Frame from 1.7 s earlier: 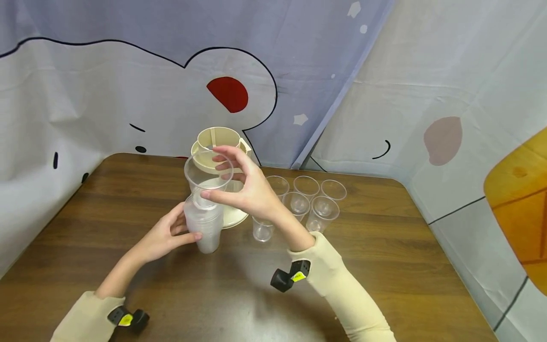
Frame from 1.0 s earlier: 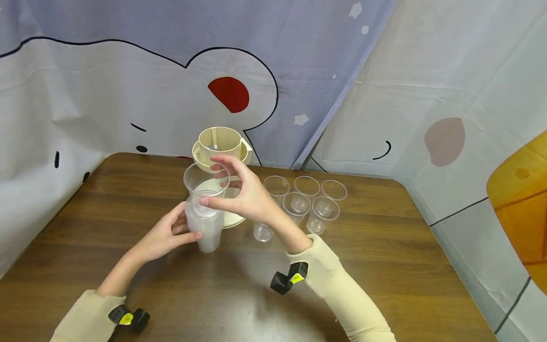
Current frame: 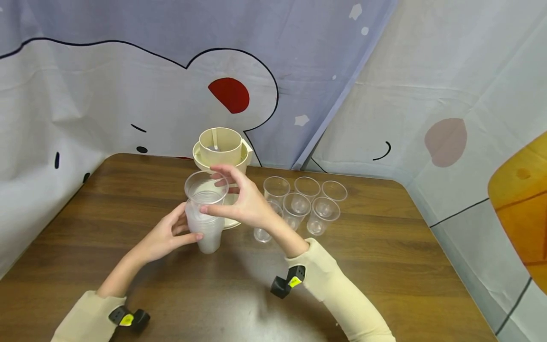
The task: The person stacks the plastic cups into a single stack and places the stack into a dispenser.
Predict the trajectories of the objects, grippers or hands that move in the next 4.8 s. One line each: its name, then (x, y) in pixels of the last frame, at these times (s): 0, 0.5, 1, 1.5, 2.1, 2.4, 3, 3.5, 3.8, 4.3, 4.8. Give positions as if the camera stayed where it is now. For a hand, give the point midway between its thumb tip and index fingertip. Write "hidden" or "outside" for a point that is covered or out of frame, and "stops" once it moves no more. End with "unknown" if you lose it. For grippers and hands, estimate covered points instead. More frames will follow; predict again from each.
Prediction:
clear plastic cup: (206, 197) (206, 201) (206, 204) (205, 207) (205, 209) (206, 210) (205, 210) (206, 210) hidden hidden hidden
right hand: (209, 188) (207, 193) (208, 196) (208, 199) (207, 202) (207, 203) (207, 204) (211, 205) (218, 205) (237, 204) (258, 203)

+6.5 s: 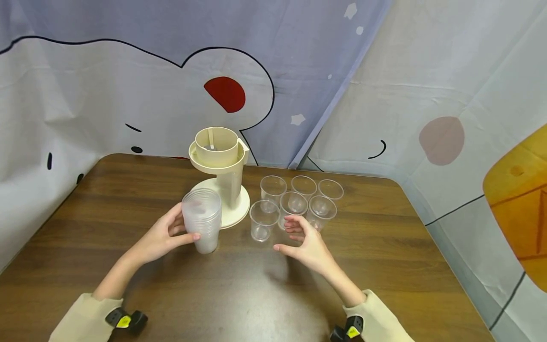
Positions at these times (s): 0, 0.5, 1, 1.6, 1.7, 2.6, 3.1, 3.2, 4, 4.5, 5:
clear plastic cup: (263, 220) (263, 220) (263, 220) (260, 222) (259, 222) (257, 221) (253, 222) (253, 222) (253, 212) (252, 205) (249, 199)
right hand: (280, 230) (275, 228) (272, 229) (266, 222) (264, 222) (258, 215) (252, 217) (252, 217) (253, 207) (252, 201) (248, 194)

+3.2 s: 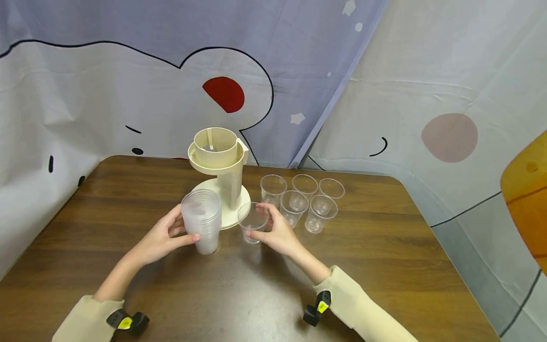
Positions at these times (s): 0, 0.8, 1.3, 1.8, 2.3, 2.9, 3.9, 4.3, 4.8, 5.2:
clear plastic cup: (252, 222) (252, 213) (251, 206) (247, 199) (247, 196) (244, 190) (238, 180) (235, 178) (227, 176) (218, 176)
right hand: (252, 217) (253, 208) (252, 201) (248, 194) (247, 190) (243, 184) (239, 176) (237, 172) (230, 172) (222, 171)

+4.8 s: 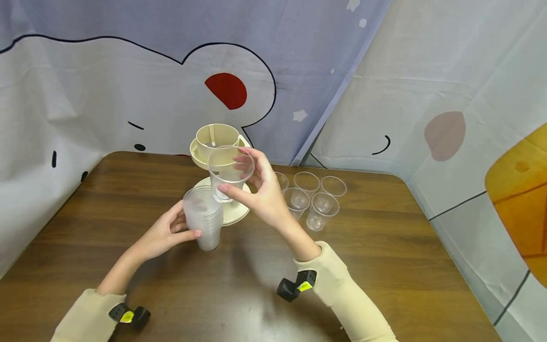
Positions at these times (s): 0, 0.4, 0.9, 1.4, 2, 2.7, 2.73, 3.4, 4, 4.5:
clear plastic cup: (229, 173) (221, 173) (213, 176) (211, 179) (206, 187) (206, 191) (206, 191) (204, 198) (203, 202) (203, 205)
right hand: (232, 169) (224, 169) (217, 171) (215, 173) (210, 179) (210, 183) (210, 183) (210, 190) stops

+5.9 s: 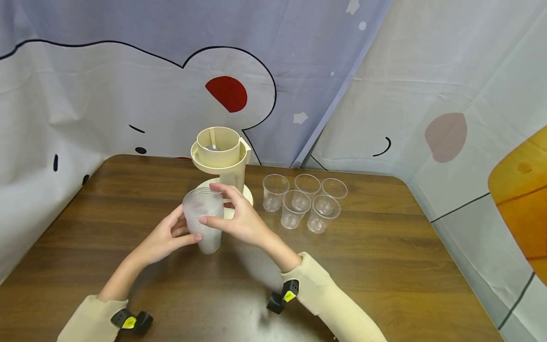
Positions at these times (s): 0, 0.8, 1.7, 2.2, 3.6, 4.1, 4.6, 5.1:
right hand: (208, 200) (208, 201) (213, 198) (224, 198) (288, 202) (307, 199) (323, 197) (330, 197)

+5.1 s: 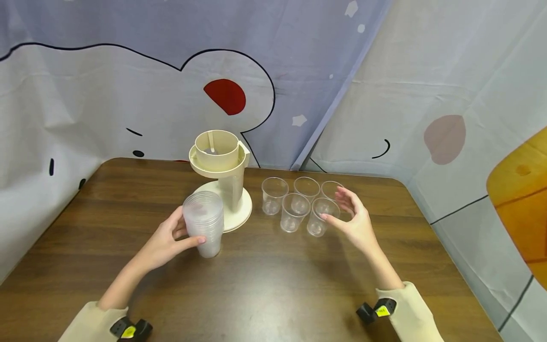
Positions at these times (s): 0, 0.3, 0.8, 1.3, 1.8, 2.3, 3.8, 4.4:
right hand: (329, 200) (328, 202) (324, 206) (322, 208) (322, 208) (320, 210) (326, 208) (326, 206)

